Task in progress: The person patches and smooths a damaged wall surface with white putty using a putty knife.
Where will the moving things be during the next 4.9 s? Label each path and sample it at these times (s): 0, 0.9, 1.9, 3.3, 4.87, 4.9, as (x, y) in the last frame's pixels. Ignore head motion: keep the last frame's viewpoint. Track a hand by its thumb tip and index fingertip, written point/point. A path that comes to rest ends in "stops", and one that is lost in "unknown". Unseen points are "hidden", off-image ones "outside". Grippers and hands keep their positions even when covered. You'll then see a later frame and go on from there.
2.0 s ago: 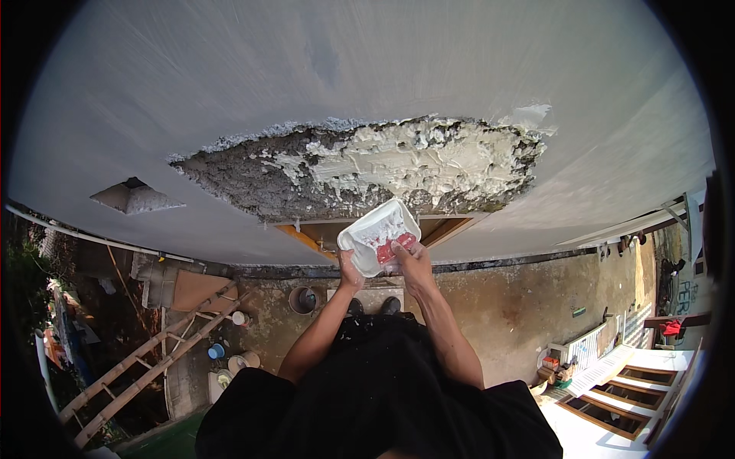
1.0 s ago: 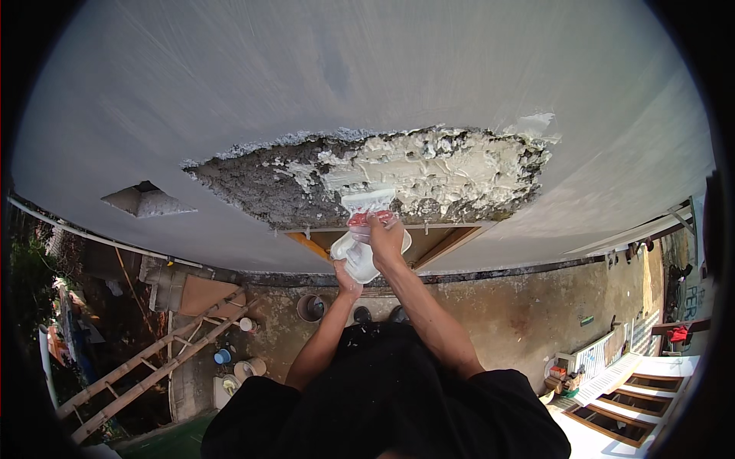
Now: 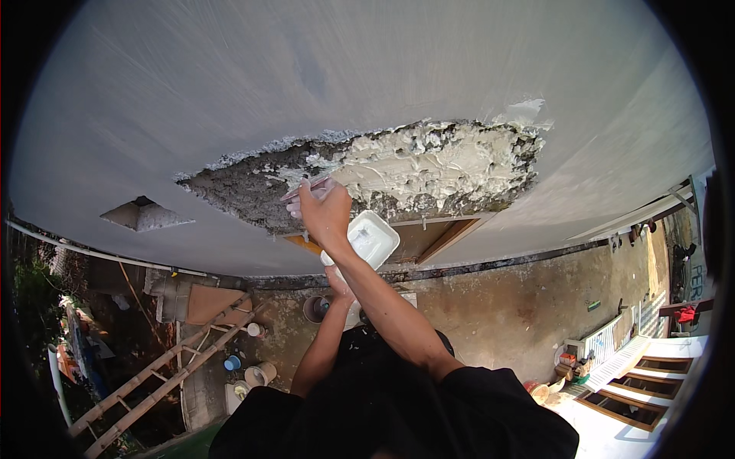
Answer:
white plastic putty tray: (367, 241) (356, 250) (363, 245) (372, 240) (385, 244) (385, 244)
red-handled putty knife: (310, 188) (378, 173) (409, 253) (406, 255) (390, 249) (390, 249)
left hand: (332, 262)/(337, 244) (331, 261)/(338, 243) (338, 259)/(347, 239) (342, 257)/(354, 232) (356, 259)/(366, 237) (356, 259)/(366, 236)
right hand: (305, 183)/(306, 193) (382, 167)/(381, 178) (413, 256)/(409, 259) (414, 256)/(410, 259) (397, 252)/(394, 254) (397, 251)/(393, 253)

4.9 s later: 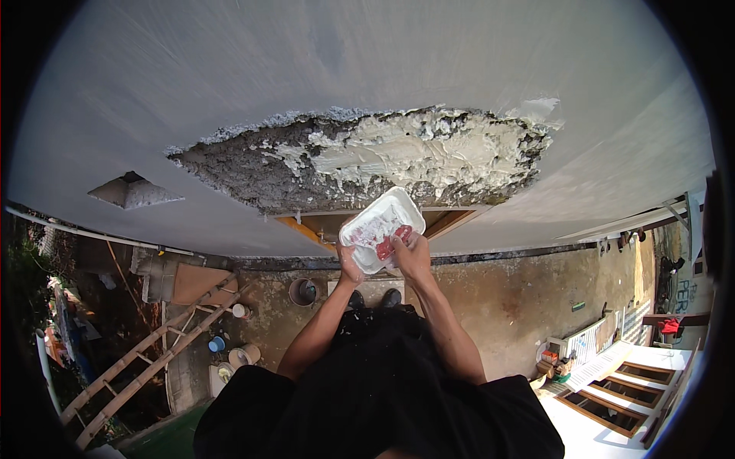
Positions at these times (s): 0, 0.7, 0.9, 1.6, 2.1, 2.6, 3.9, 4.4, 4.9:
white plastic putty tray: (381, 229) (383, 228) (384, 228) (380, 234) (345, 240) (324, 253) hidden (348, 232) (355, 227)
red-handled putty knife: (387, 235) (391, 234) (392, 235) (392, 232) (374, 224) (334, 200) (307, 209) (398, 236) (390, 243)
left hand: (352, 244)/(362, 221) (352, 244)/(360, 220) (353, 244)/(360, 222) (351, 244)/(359, 225) (316, 250)/(326, 234) (301, 263)/(311, 248) unknown
right hand: (394, 238)/(390, 239) (397, 237)/(394, 233) (398, 238)/(394, 234) (401, 238)/(396, 237) (381, 230)/(377, 228) (334, 197)/(332, 193) (312, 214)/(307, 218) (407, 237)/(399, 240) (395, 243)/(389, 245)

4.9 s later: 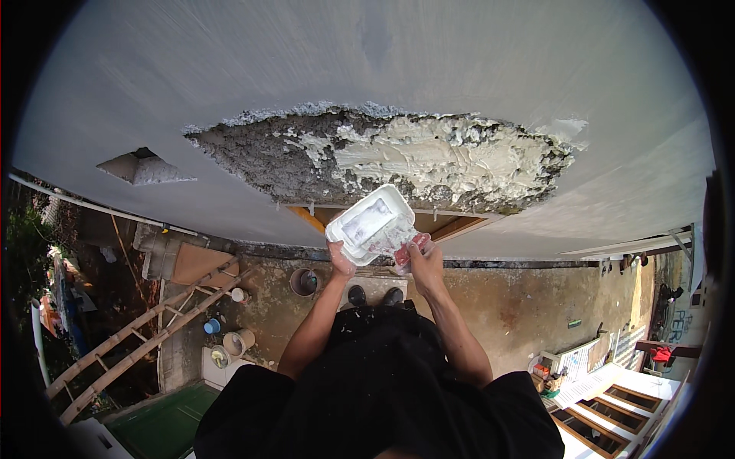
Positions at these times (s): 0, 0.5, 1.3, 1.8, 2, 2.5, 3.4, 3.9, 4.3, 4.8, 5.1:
white plastic putty tray: (370, 224) (371, 220) (377, 223) (380, 222) (380, 226) (385, 228) (388, 233) stops
red-handled putty knife: (404, 243) (403, 241) (403, 233) (394, 233) (395, 235) (402, 236) (396, 225) (393, 238) (389, 243) (391, 228) (391, 245)
left hand: (340, 241)/(347, 215) (341, 237)/(345, 212) (348, 242)/(351, 213) (347, 238)/(357, 212) (347, 238)/(358, 213) (354, 238)/(366, 208) (362, 233)/(377, 218) (354, 233)/(374, 217) (352, 232)/(366, 210) stops
right hand: (409, 244)/(403, 245) (410, 241)/(404, 238) (412, 232)/(406, 231) (403, 235)/(406, 240) (404, 236)/(404, 242) (412, 238)/(413, 244) (402, 236)/(394, 227) (407, 261)/(394, 249) (409, 265)/(392, 255) (402, 264)/(389, 254) (408, 275)/(393, 268)

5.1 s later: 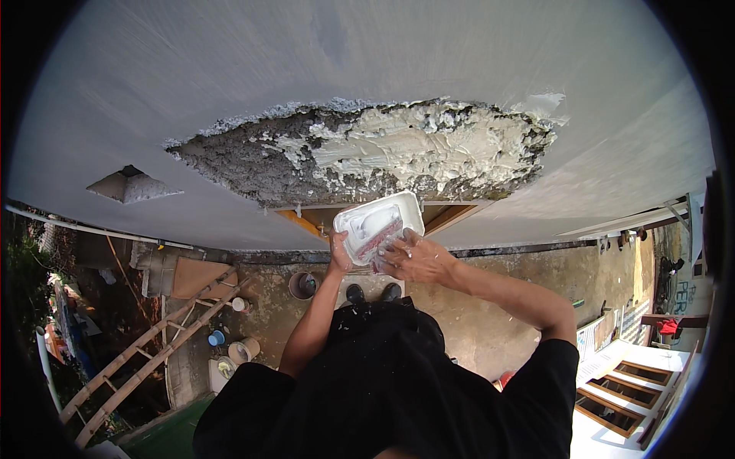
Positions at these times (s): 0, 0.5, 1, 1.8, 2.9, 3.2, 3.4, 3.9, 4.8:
white plastic putty tray: (378, 227) (368, 220) (371, 219) (370, 215) (368, 212) stops
red-handled putty knife: (378, 239) (403, 219) (415, 217) (409, 236) (401, 231) (404, 227) (403, 225) (403, 222) (400, 217)
left hand: (343, 231)/(354, 211) (337, 235)/(343, 207) (341, 236)/(344, 206) (343, 236)/(342, 205) stops
right hand: (398, 268)/(382, 262) (421, 233)/(413, 223) (423, 231)/(422, 219) (415, 235)/(414, 236) (407, 233)/(403, 228) (412, 226)/(408, 219) (411, 224)/(406, 217) (413, 219)/(407, 214) (409, 216)/(404, 210)

